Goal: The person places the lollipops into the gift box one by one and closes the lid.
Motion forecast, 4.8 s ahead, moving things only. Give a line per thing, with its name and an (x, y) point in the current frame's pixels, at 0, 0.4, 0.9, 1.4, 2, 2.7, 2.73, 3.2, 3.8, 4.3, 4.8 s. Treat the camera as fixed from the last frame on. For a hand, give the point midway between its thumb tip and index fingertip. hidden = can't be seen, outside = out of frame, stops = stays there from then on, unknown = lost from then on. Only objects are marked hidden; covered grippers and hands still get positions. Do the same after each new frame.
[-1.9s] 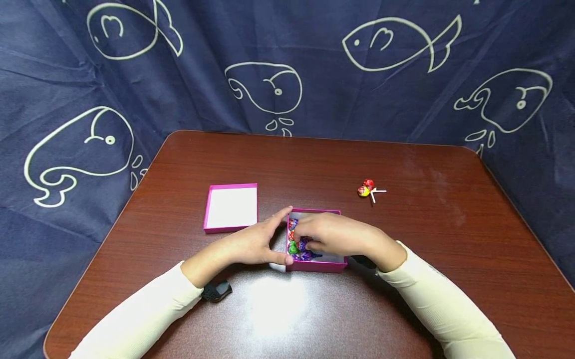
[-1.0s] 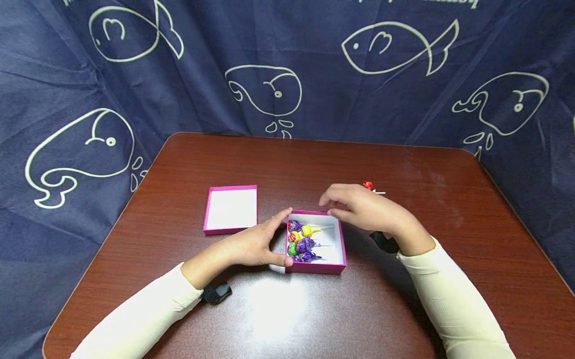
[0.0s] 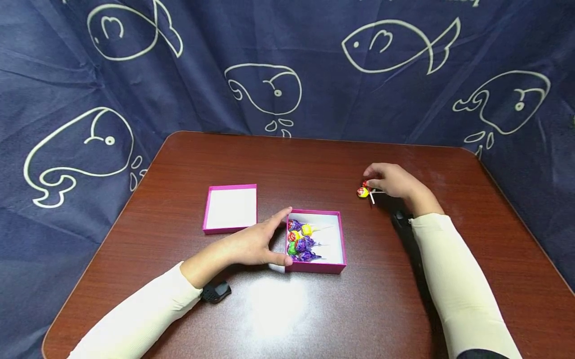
red lollipop: (367, 184) (367, 185) (368, 183) (354, 186) (331, 201) (307, 223) (307, 223) (304, 231) stops
right hand: (372, 181) (372, 184) (373, 182) (359, 186) (336, 201) (312, 226) (311, 226) (310, 233) (308, 234) (316, 224) (339, 199)

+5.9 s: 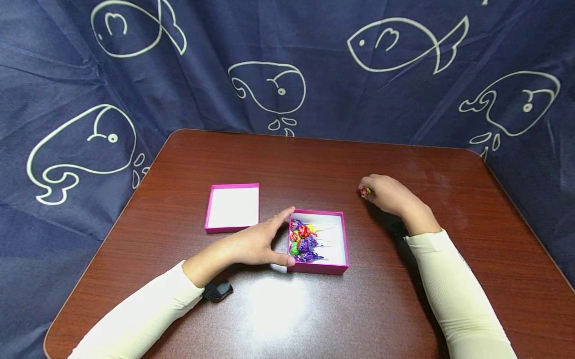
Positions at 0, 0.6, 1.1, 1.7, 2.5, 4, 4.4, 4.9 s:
yellow lollipop: (366, 191) (363, 191) (350, 192) (327, 204) (308, 220) stops
right hand: (369, 194) (368, 193) (355, 194) (330, 209) (314, 225) stops

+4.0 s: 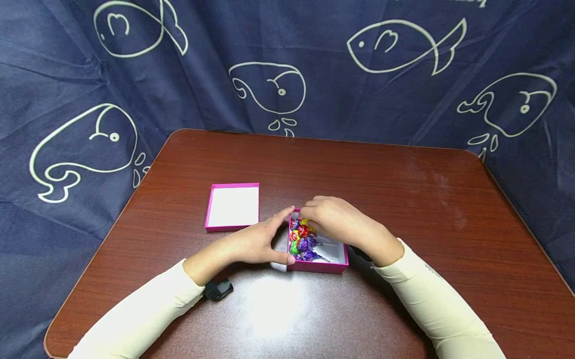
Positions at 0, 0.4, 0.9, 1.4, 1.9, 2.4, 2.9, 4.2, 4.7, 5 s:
pink gift box lid: (234, 206) (234, 206) (234, 206) (234, 206) (234, 206) (234, 207) (235, 208) (250, 179) (276, 174) (296, 182)
pink gift box base: (317, 241) (317, 241) (317, 241) (317, 241) (317, 241) (310, 247) (307, 249) (314, 251) stops
left hand: (299, 233) (298, 233) (299, 233) (292, 223) (226, 179) (216, 190) (222, 200) (232, 163) (252, 159) (270, 173)
right hand: (311, 224) (313, 224) (316, 223) (307, 208) (273, 173) (254, 179) (259, 188) (276, 162) (311, 166) (329, 187)

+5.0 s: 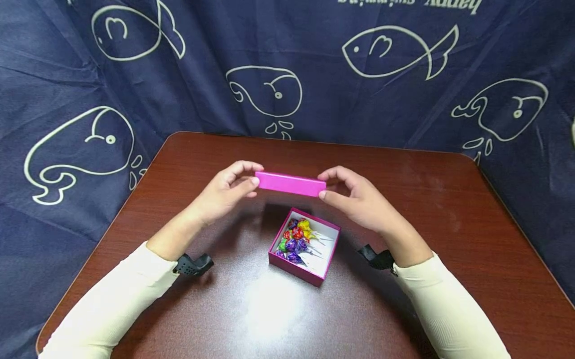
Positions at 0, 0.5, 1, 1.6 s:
pink gift box lid: (290, 184) (304, 211) (308, 235) (306, 241)
pink gift box base: (304, 247) (304, 247) (304, 247) (299, 269)
left hand: (265, 176) (280, 217) (282, 243) (281, 254)
right hand: (324, 190) (334, 239) (334, 264) (331, 268)

